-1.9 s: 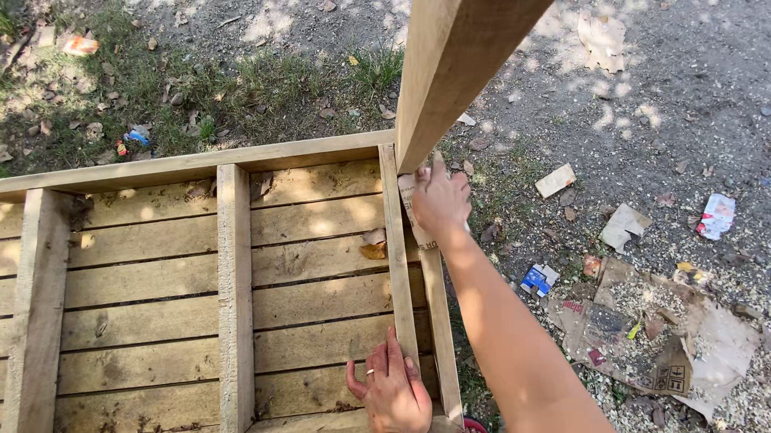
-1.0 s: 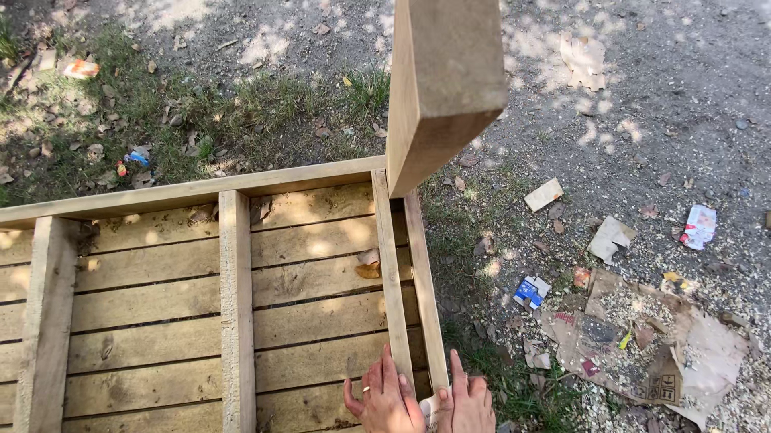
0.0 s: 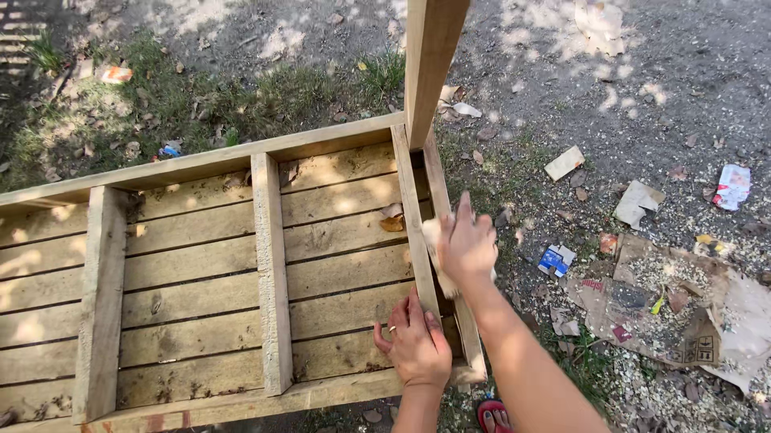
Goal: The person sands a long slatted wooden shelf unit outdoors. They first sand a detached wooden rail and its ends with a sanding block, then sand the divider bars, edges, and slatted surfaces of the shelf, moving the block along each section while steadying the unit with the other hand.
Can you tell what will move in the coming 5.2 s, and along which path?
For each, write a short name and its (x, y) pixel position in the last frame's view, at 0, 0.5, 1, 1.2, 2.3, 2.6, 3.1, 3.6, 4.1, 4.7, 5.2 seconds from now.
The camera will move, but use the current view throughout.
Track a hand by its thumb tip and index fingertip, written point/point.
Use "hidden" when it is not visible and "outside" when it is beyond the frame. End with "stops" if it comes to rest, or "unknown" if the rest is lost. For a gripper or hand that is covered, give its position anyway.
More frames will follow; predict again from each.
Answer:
folded printed sandpaper: (437, 250) (511, 380) (517, 314) (460, 271) (419, 182) (419, 224) (426, 231) (438, 247) (445, 269) (447, 271) (416, 157)
tapered wooden rail: (431, 54) (430, 17) (438, 262) (424, 244) stops
left hand: (429, 321)/(410, 291) (365, 15)/outside (453, 319)/(456, 309) (417, 227)/(409, 208) (394, 213)/(393, 220) (388, 215)/(388, 226) (392, 214)/(391, 222) (400, 206)/(397, 217) (403, 205)/(399, 213) (404, 202)/(402, 211) (414, 209)/(407, 213)
right hand: (444, 212)/(466, 184) (533, 343)/(553, 324) (525, 254)/(517, 245) (454, 230)/(488, 203) (420, 173)/(439, 140) (422, 213)/(436, 178) (425, 227)/(440, 192) (434, 234)/(448, 200) (445, 266)/(457, 228) (445, 260)/(457, 228) (397, 149)/(378, 123)

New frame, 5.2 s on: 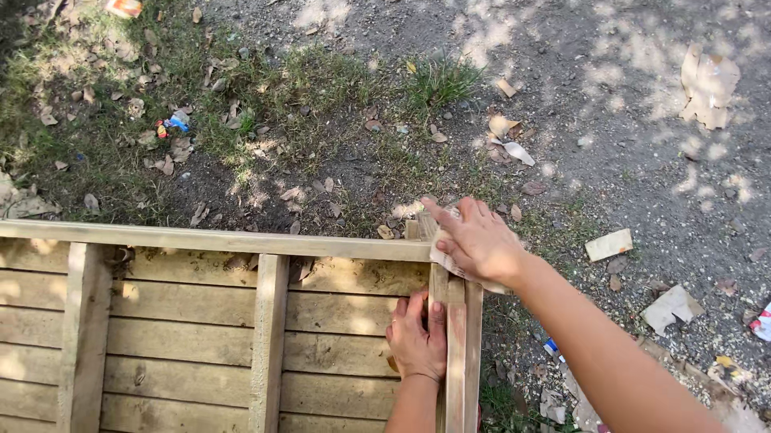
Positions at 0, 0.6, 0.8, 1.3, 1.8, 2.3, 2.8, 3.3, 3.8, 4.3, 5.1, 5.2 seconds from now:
folded printed sandpaper: (455, 259) (370, 241) (321, 249) (350, 213) (305, 417) outside outside (280, 421) (308, 357) (310, 306) outside (326, 342)
left hand: (438, 304)/(428, 294) (455, 302)/(442, 286) (463, 291)/(456, 278) (405, 338)/(406, 327) (266, 357)/(251, 323) (265, 355)/(253, 320) (266, 352)/(255, 317) (264, 352)/(252, 317) (266, 353)/(255, 318) stops
right hand: (435, 242)/(421, 200) (343, 226)/(328, 188) (284, 231)/(269, 199) (346, 170)/(382, 136) (326, 380)/(367, 354) (308, 418)/(352, 390) (318, 402)/(362, 375) (303, 377)/(344, 349) (324, 330)/(364, 305) (320, 279)/(361, 255) (315, 393)/(360, 367) (339, 314)/(378, 298)

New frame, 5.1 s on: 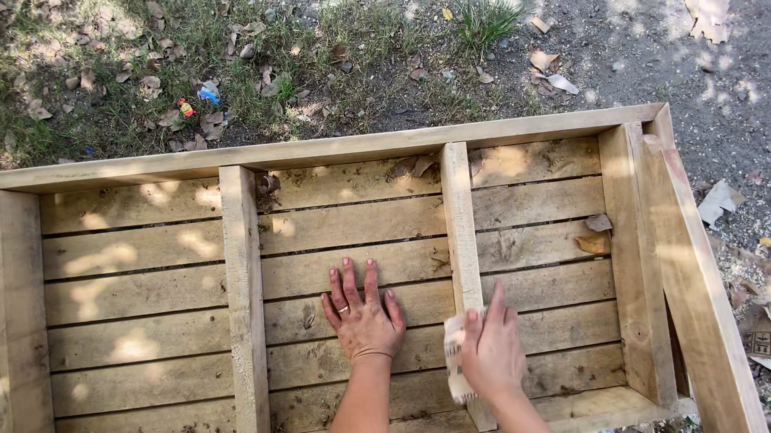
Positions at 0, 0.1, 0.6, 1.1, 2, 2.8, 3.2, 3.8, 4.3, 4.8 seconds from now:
folded printed sandpaper: (458, 357) (454, 261) (452, 294) (451, 313) (436, 349) (452, 352) (498, 407) (263, 389) (264, 412) (281, 403)
left hand: (389, 294)/(369, 260) (388, 294)/(368, 260) (385, 303)/(366, 270) (387, 317)/(367, 283) (401, 183)/(387, 169) (379, 300)/(357, 259) (267, 370)/(229, 342) (180, 364)/(169, 333) (251, 287)/(237, 249) (254, 301)/(241, 264)
right hand: (472, 299)/(506, 268) (469, 224)/(498, 205) (469, 252)/(490, 241) (470, 265)/(490, 259) (460, 308)/(488, 299) (467, 321)/(501, 303) (473, 395)/(541, 365) (278, 341)/(320, 305) (285, 355)/(329, 313) (304, 350)/(344, 314)

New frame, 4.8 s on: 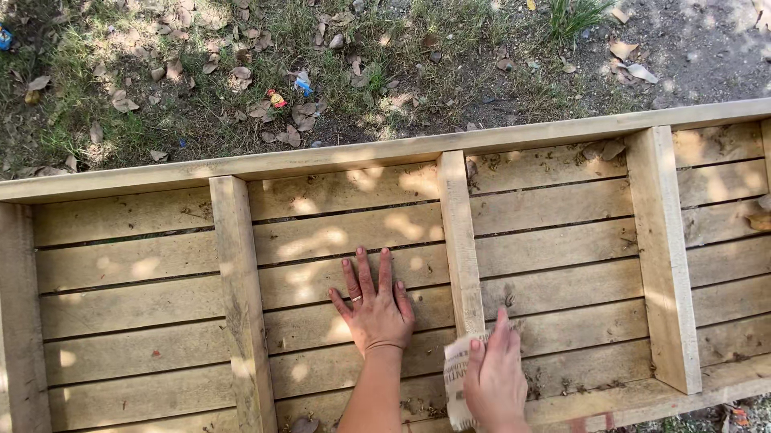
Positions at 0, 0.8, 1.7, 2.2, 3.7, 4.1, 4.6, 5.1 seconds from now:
folded printed sandpaper: (459, 378) (444, 256) (458, 383) (451, 333) (282, 399) (284, 227) (284, 223) (286, 260)
left hand: (397, 284)/(384, 249) (395, 284)/(383, 249) (394, 286)/(381, 251) (393, 273)/(378, 237) (252, 319)/(236, 284) (256, 325)/(237, 290) stops
right hand: (475, 327)/(505, 293) (465, 216)/(492, 201) (474, 333)/(507, 303) (468, 286)/(498, 265) (283, 354)/(327, 327) (282, 208)/(321, 184) (281, 194)/(311, 185) (288, 231)/(317, 218)

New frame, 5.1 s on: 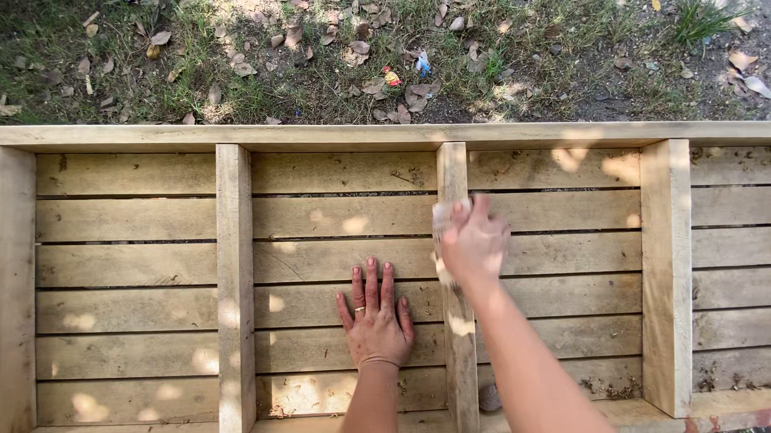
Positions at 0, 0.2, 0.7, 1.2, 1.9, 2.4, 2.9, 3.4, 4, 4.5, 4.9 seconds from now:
folded printed sandpaper: (445, 237) (440, 221) (442, 187) (442, 194) (429, 236) (434, 201) (452, 289) (463, 218) (456, 140) (453, 149) (461, 316)
right hand: (456, 208)/(477, 199) (455, 191)/(478, 178) (453, 159)/(479, 146) (458, 167)/(481, 166) (436, 219)/(478, 179) (414, 187)/(479, 135) (441, 336)/(466, 269) (443, 233)/(452, 197) (437, 172)/(443, 146) (431, 175)/(435, 142) (454, 337)/(449, 297)

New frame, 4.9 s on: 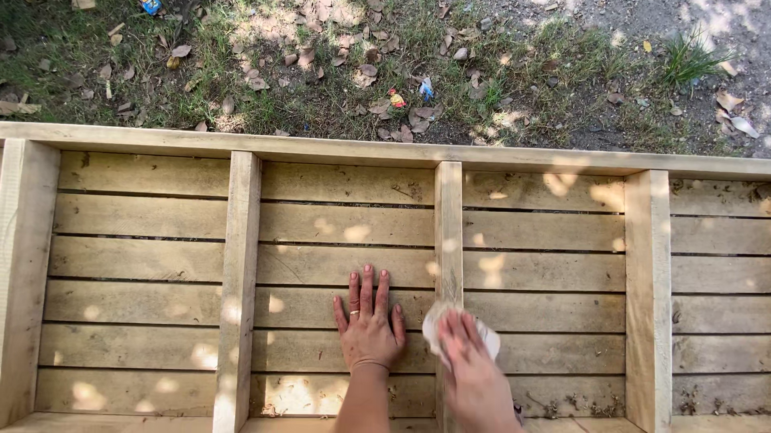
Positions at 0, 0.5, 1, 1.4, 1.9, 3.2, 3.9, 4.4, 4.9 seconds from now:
folded printed sandpaper: (455, 332) (482, 419) (281, 378) (302, 354) (297, 320) (293, 423) (287, 343) (285, 332) (300, 315)
left hand: (396, 306)/(383, 268) (397, 293)/(394, 260) (221, 361)/(204, 322) (231, 368)/(221, 329) (232, 367)/(222, 329) (235, 369)/(224, 330) (239, 289)/(233, 211) (234, 298)/(238, 220) (234, 300)/(237, 220)
right hand: (448, 352)/(444, 312) outside/(464, 402) (259, 399)/(268, 359) (280, 388)/(286, 343) (272, 350)/(282, 314) outside/(278, 398) (269, 355)/(275, 311) (262, 351)/(273, 308) (286, 325)/(300, 288)

